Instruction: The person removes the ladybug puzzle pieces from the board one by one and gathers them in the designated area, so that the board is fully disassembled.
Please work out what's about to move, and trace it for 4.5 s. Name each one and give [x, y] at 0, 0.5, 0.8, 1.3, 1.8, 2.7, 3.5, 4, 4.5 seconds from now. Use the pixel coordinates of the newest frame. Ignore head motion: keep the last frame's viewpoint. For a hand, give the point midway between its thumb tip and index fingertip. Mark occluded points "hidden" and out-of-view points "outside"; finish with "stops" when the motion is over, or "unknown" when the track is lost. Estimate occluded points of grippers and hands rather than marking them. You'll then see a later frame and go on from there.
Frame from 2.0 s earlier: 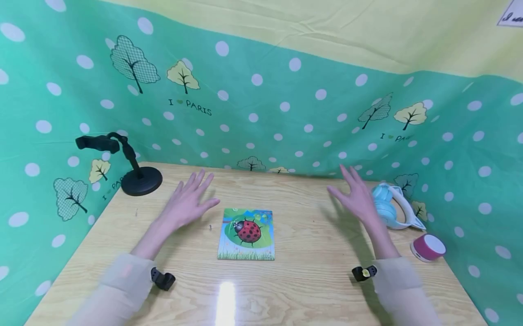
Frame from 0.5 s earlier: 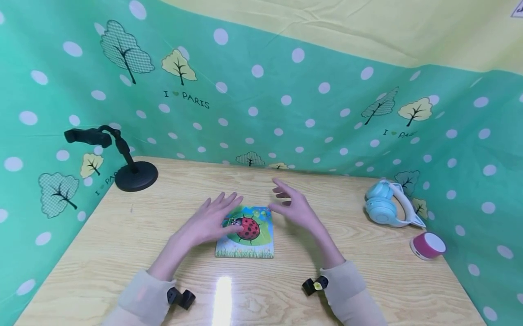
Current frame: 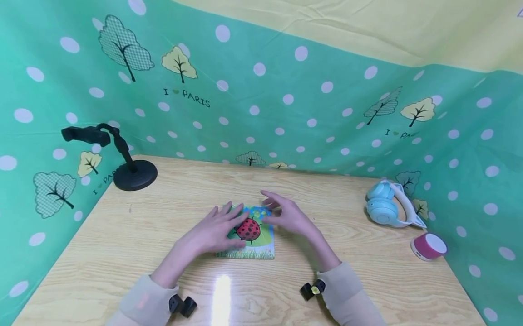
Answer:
left hand: [244, 229] [246, 237] stops
right hand: [258, 207] [258, 213] [259, 215] [260, 218] stops

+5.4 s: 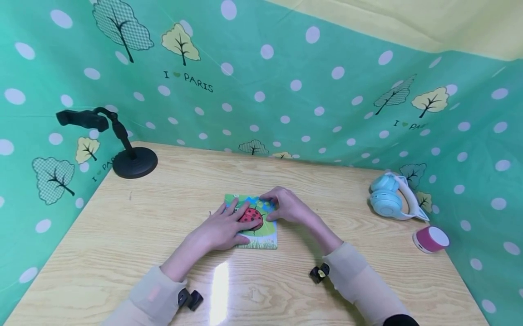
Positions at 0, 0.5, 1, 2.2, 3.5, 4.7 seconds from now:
blue sky corner puzzle piece: [266, 206] [266, 206] [265, 205] [266, 203] [319, 198] [344, 199]
right hand: [259, 210] [259, 210] [259, 209] [261, 205] [318, 197] [344, 197]

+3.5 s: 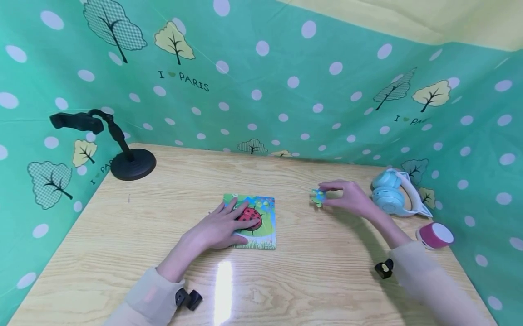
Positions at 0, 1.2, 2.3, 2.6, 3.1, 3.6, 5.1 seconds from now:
blue sky corner puzzle piece: [319, 197] [345, 197] stops
right hand: [319, 195] [345, 195] [336, 176] [311, 179] [267, 199] [260, 212] [259, 222]

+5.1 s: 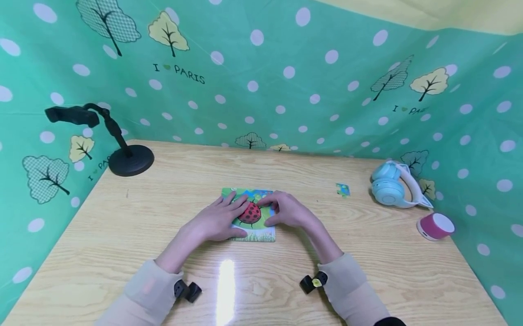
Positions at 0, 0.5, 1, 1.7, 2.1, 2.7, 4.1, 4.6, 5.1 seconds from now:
red and green ladybug puzzle piece: [261, 214] [262, 213] [261, 213] [262, 212] [263, 212] [264, 209] [333, 201] [345, 206] [345, 207]
right hand: [257, 216] [256, 216] [256, 216] [257, 214] [259, 214] [263, 211] [333, 202] [347, 206] [347, 208]

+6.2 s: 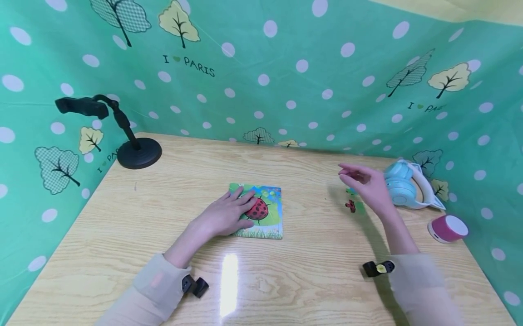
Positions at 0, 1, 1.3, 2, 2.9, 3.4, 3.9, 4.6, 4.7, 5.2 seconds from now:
right hand: [340, 171] [276, 193] [267, 206] [262, 217] [264, 223] [265, 227] stops

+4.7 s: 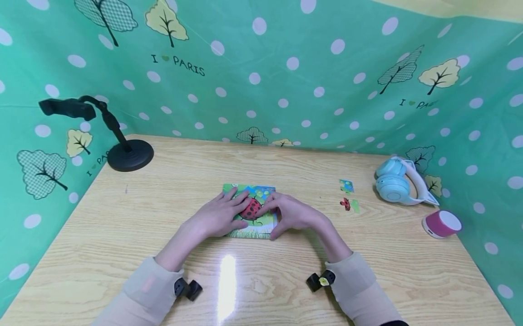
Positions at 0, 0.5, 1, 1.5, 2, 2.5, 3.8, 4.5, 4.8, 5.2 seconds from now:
green and white corner puzzle piece: [265, 225] [265, 225] [270, 221] [300, 219] [335, 217] [354, 221] stops
right hand: [258, 230] [259, 229] [265, 224] [295, 221] [332, 216] [353, 220] [344, 185] [314, 155] [288, 156] [259, 172]

